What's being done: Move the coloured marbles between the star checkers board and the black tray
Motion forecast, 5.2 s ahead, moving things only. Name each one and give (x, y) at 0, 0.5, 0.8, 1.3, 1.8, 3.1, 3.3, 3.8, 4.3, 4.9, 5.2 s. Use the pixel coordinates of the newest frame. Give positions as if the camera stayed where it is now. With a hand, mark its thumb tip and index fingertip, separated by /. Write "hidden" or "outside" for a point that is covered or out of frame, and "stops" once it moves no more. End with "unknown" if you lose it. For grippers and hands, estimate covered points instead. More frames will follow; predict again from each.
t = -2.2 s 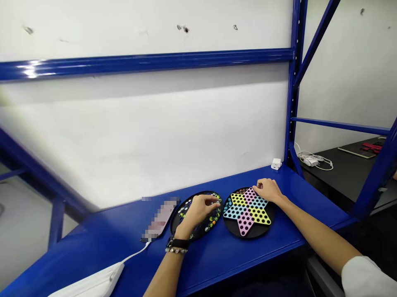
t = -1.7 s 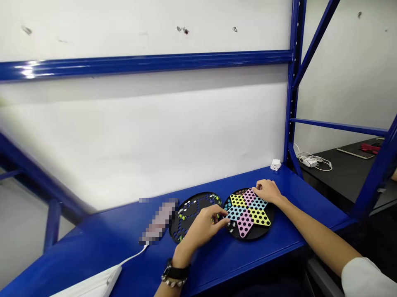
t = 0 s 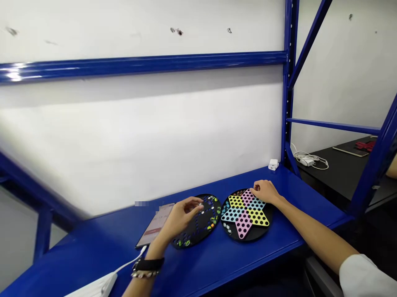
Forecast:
green glass marble: hidden hidden hidden (210, 201) (243, 253) (232, 232) (231, 229) hidden hidden hidden hidden
left hand: (203, 207)/(203, 207) (231, 218)/(230, 221) (207, 198)/(212, 193) (217, 203)/(217, 202) (232, 233)/(236, 231) outside (233, 231)/(235, 233) (235, 242)/(231, 231) (210, 196)/(212, 195) (213, 202)/(217, 201) (216, 206)/(221, 202)

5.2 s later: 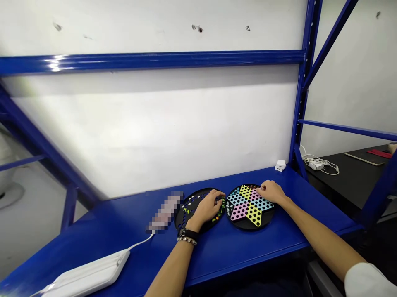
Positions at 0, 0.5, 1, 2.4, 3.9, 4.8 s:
handful of yellow marbles: hidden hidden hidden hidden (202, 210) (172, 209)
left hand: (221, 200)/(225, 197) (221, 203)/(224, 201) (223, 204)/(224, 204) (205, 223)/(198, 228) (210, 206)/(209, 210) (174, 205)/(170, 205)
right hand: (259, 189)/(265, 194) (259, 189)/(266, 194) (259, 190)/(266, 194) (254, 190)/(258, 193) stops

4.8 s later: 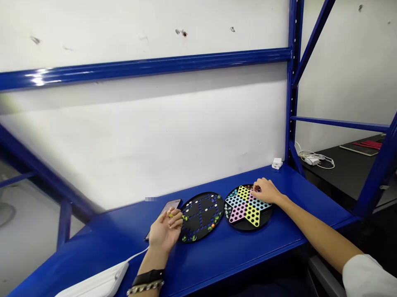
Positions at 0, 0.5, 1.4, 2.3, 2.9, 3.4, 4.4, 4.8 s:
handful of yellow marbles: (171, 215) hidden hidden (243, 224) stops
left hand: (172, 211)/(168, 212) (183, 211)/(180, 213) (236, 208)/(234, 214) (234, 224)/(238, 215) (198, 224)/(194, 239) (215, 213)/(212, 219) (237, 217)/(241, 218) (195, 226)/(194, 237)

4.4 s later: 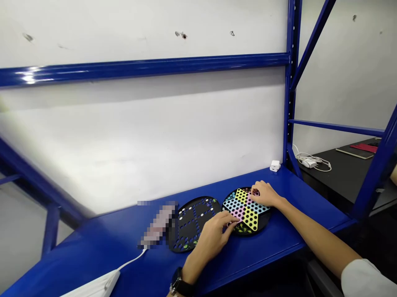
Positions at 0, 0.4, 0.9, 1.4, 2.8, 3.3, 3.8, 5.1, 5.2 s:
left hand: (235, 221)/(239, 222) (192, 231)/(190, 242) (214, 230)/(211, 236) (210, 208)/(208, 219) (221, 209)/(217, 224) (216, 198)/(212, 202) unknown
right hand: (250, 195)/(254, 196) (250, 195)/(254, 197) (251, 195)/(254, 197) (250, 195)/(254, 197) (250, 195)/(253, 197) (250, 196)/(253, 196) (249, 188)/(255, 196) (253, 181)/(260, 193) (253, 181)/(260, 193)

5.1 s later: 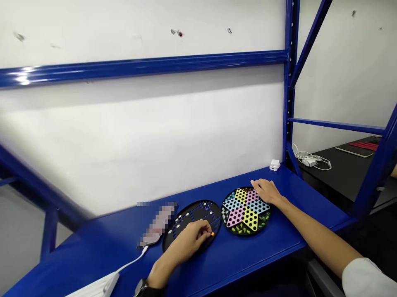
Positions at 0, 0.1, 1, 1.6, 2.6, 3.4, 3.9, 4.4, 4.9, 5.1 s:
round black tray lid with printed game face: (192, 229) (192, 229) (192, 229) (192, 229) (225, 212) (246, 209) stops
left hand: (208, 234)/(210, 237) (209, 232)/(210, 236) (245, 220)/(245, 222) (264, 229)/(267, 220) (190, 199)/(191, 211) (238, 210)/(232, 194) (233, 204)/(231, 192) (236, 208)/(233, 194) (233, 206)/(230, 193) (231, 205)/(229, 194)
right hand: (252, 181)/(259, 193) (252, 181)/(259, 193) (251, 182)/(257, 194) (250, 183)/(256, 193) (252, 180)/(257, 190) (252, 189)/(253, 188) (254, 188)/(256, 192) (246, 205)/(243, 189) (245, 204)/(243, 189) (246, 197)/(244, 187)

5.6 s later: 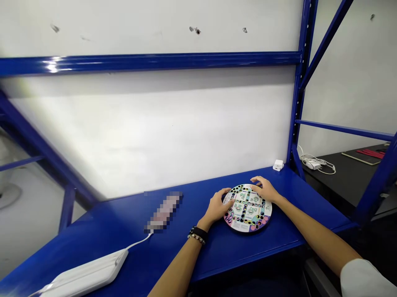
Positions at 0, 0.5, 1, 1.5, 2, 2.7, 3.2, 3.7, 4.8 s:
round black tray lid with printed game face: (247, 208) (247, 208) (247, 209) (239, 206) (203, 179) (208, 193) stops
left hand: (232, 200)/(231, 190) (231, 197)/(232, 191) (230, 198)/(231, 190) (218, 189)/(218, 179) (193, 179)/(185, 182) (227, 200)/(229, 197) (234, 200)/(231, 199) (234, 199)/(233, 205) (223, 194)/(222, 192)
right hand: (251, 186)/(250, 181) (251, 185)/(251, 181) (253, 185)/(252, 181) (260, 173)/(255, 179) (259, 188)/(254, 189) (264, 186)/(260, 186) (261, 186)/(260, 189) stops

